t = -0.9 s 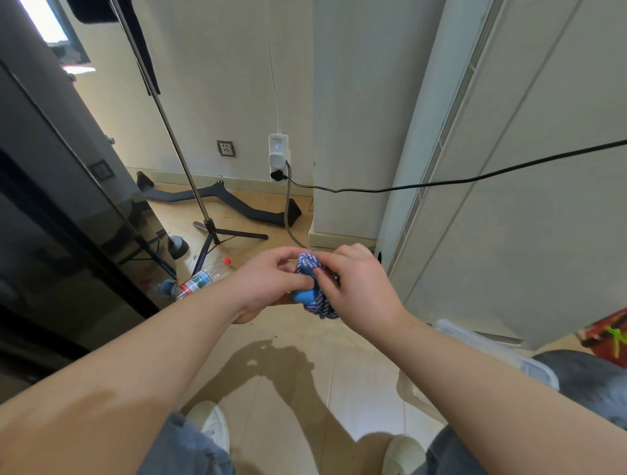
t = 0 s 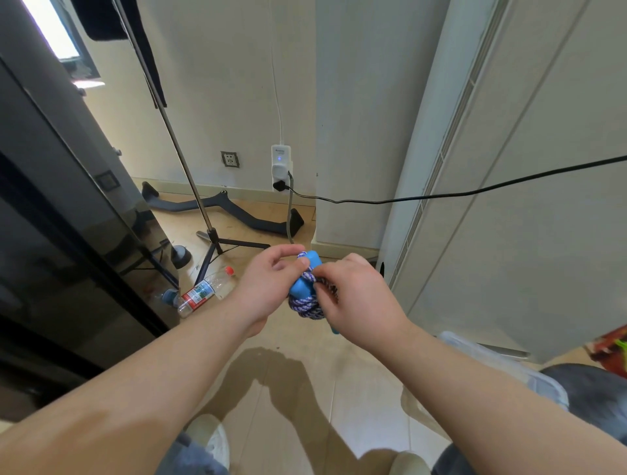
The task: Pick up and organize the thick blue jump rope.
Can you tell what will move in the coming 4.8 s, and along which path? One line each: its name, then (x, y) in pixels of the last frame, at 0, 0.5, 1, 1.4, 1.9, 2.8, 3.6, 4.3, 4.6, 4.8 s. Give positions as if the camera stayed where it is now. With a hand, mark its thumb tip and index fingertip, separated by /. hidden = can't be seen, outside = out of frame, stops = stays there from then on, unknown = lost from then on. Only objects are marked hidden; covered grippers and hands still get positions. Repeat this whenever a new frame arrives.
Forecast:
thick blue jump rope: (309, 289) (312, 295) (313, 287) (318, 294) (316, 296) (312, 301) (319, 294) (323, 288) stops
left hand: (305, 258)/(305, 248) (302, 271)/(313, 256) (304, 274)/(310, 263) (308, 281)/(308, 272) (299, 288)/(309, 268) (296, 283)/(289, 260) (305, 279)/(301, 266) (306, 267)/(313, 253) (312, 273)/(323, 271) (311, 273)/(311, 288)
right hand: (319, 281)/(315, 284) (318, 285)/(319, 290) (322, 278)/(310, 271) (322, 276)/(323, 279) (316, 289)/(313, 263) (306, 295)/(302, 271) (316, 286)/(312, 262) (301, 297)/(306, 250) (310, 303)/(317, 263) (312, 307)/(319, 273)

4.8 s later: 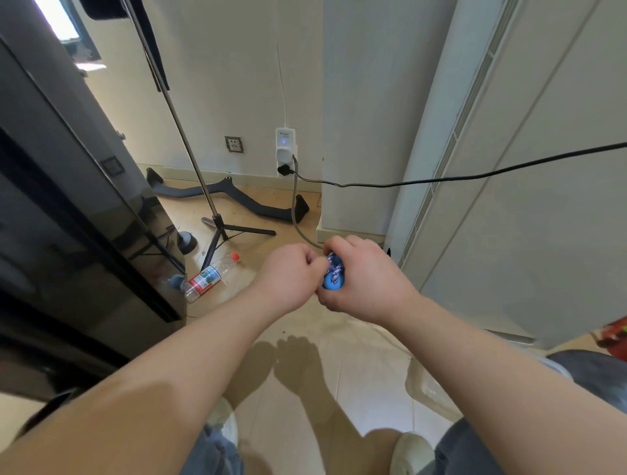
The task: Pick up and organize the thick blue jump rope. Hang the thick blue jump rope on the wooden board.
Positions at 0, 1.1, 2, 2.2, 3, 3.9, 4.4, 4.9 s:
thick blue jump rope: (333, 273) (328, 320) (294, 216) (285, 161) outside outside outside outside
left hand: (319, 256)/(319, 271) (323, 253)/(332, 256) (286, 191)/(291, 196) (276, 138)/(279, 145) outside outside outside outside
right hand: (320, 290)/(327, 257) (324, 285)/(332, 292) (295, 189)/(295, 192) (285, 131)/(287, 136) outside outside outside outside

